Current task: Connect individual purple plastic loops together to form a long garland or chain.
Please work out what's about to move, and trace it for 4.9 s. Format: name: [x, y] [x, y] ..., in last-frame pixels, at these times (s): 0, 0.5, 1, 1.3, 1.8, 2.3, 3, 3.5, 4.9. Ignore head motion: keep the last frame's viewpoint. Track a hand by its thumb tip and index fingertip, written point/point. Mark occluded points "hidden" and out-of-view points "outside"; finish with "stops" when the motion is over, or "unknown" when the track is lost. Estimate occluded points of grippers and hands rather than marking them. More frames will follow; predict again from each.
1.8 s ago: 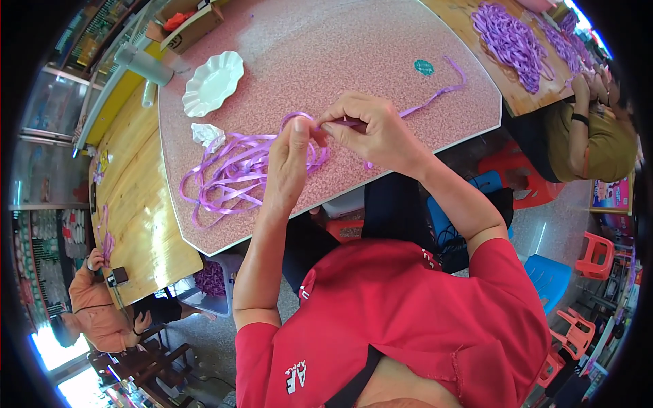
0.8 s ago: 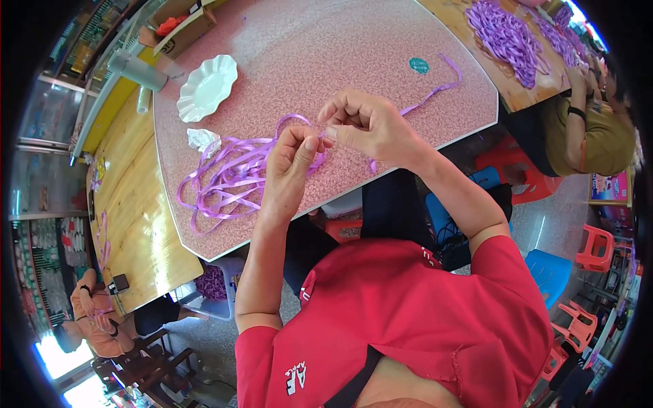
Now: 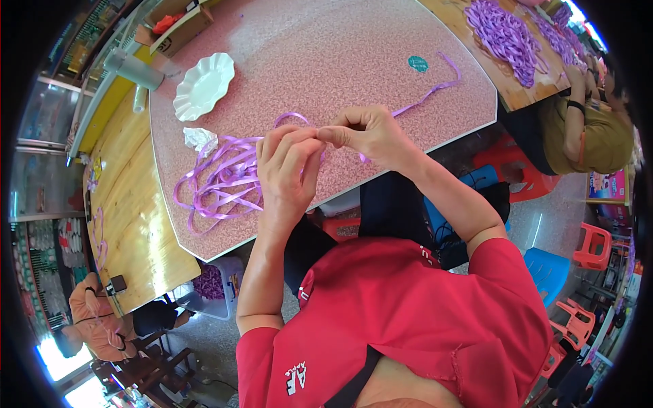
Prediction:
purple ribbon strand with clasp: [397, 112] [391, 118] [388, 111] [389, 110] [390, 111] [391, 119] [392, 127] stops
left hand: [318, 144]/[315, 140] [319, 146]/[310, 143] [288, 135]/[303, 131] [304, 140]/[303, 130] [309, 135]/[306, 130] [308, 137]/[302, 127] [311, 139]/[305, 138] [303, 140]/[302, 137] [316, 146]/[307, 138]

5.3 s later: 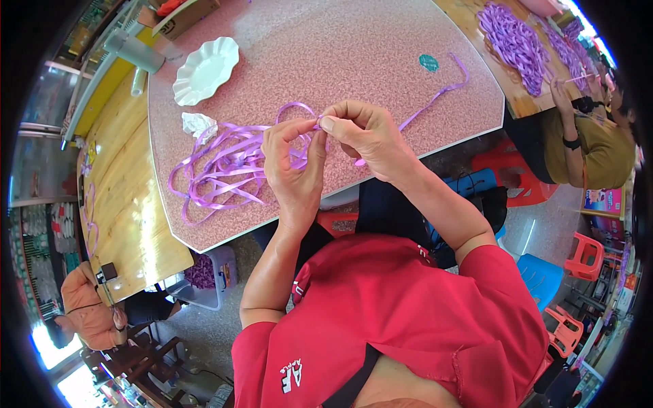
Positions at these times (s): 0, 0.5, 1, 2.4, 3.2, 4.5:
purple ribbon strand with clasp: [404, 124] [407, 122] [412, 117] [394, 143] [363, 159] [310, 125]
left hand: [325, 135]/[312, 126] [319, 134]/[309, 129] [324, 137]/[315, 134] [303, 209]/[296, 214] [228, 167]/[226, 183] [149, 190]/[157, 193]
right hand: [325, 119]/[321, 125] [331, 131]/[331, 125] [338, 137]/[332, 127] [324, 201]/[335, 190] [448, 91]/[448, 82] [443, 105]/[442, 106]

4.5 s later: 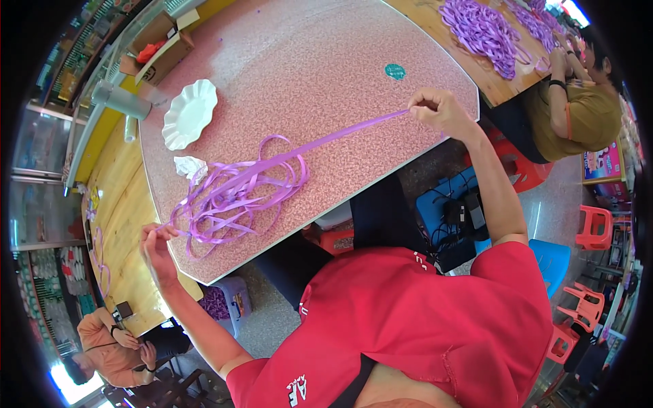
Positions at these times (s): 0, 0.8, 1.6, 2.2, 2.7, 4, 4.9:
purple ribbon strand with clasp: [288, 155] [313, 157] [363, 142] [327, 112] [321, 144] [318, 192] [312, 195]
left hand: [153, 231]/[160, 233] [396, 201]/[396, 153] [316, 129]/[340, 95] [182, 162]/[193, 136] [294, 149]/[299, 137] [292, 163]/[293, 153] [305, 166]/[300, 155]
right hand: [415, 111]/[414, 112] [411, 142]/[408, 139] [382, 147]/[379, 131] [507, 89]/[501, 85] [338, 134]/[324, 126] [317, 155]/[308, 143] [322, 157]/[310, 146]

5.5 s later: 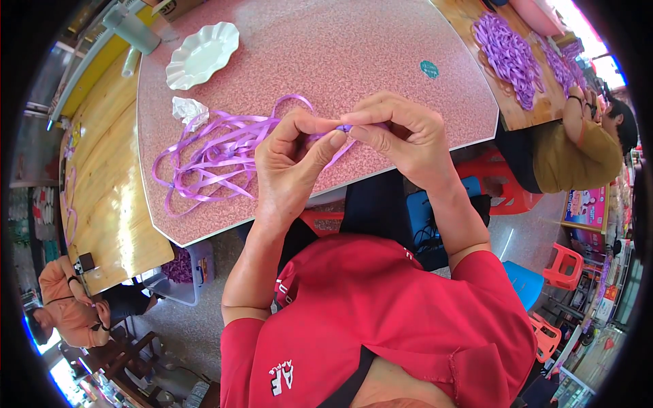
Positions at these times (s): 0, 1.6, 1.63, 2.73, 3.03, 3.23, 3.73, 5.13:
purple ribbon strand with clasp: [338, 156] [333, 155] [334, 154] [399, 151] [405, 152] [348, 143] [350, 145] [338, 150]
left hand: [342, 135]/[336, 129] [332, 129]/[336, 124] [330, 129]/[336, 124] [337, 140]/[333, 137] [347, 141]/[338, 136] [344, 141]/[337, 137] [350, 146]/[339, 139] [324, 147]/[328, 139]
right hand: [356, 135]/[347, 122] [353, 126]/[349, 114] [354, 126]/[351, 114] [358, 146]/[355, 132] [363, 144]/[358, 134] [361, 148]/[355, 136] [363, 148]/[355, 136] [357, 152]/[352, 145]

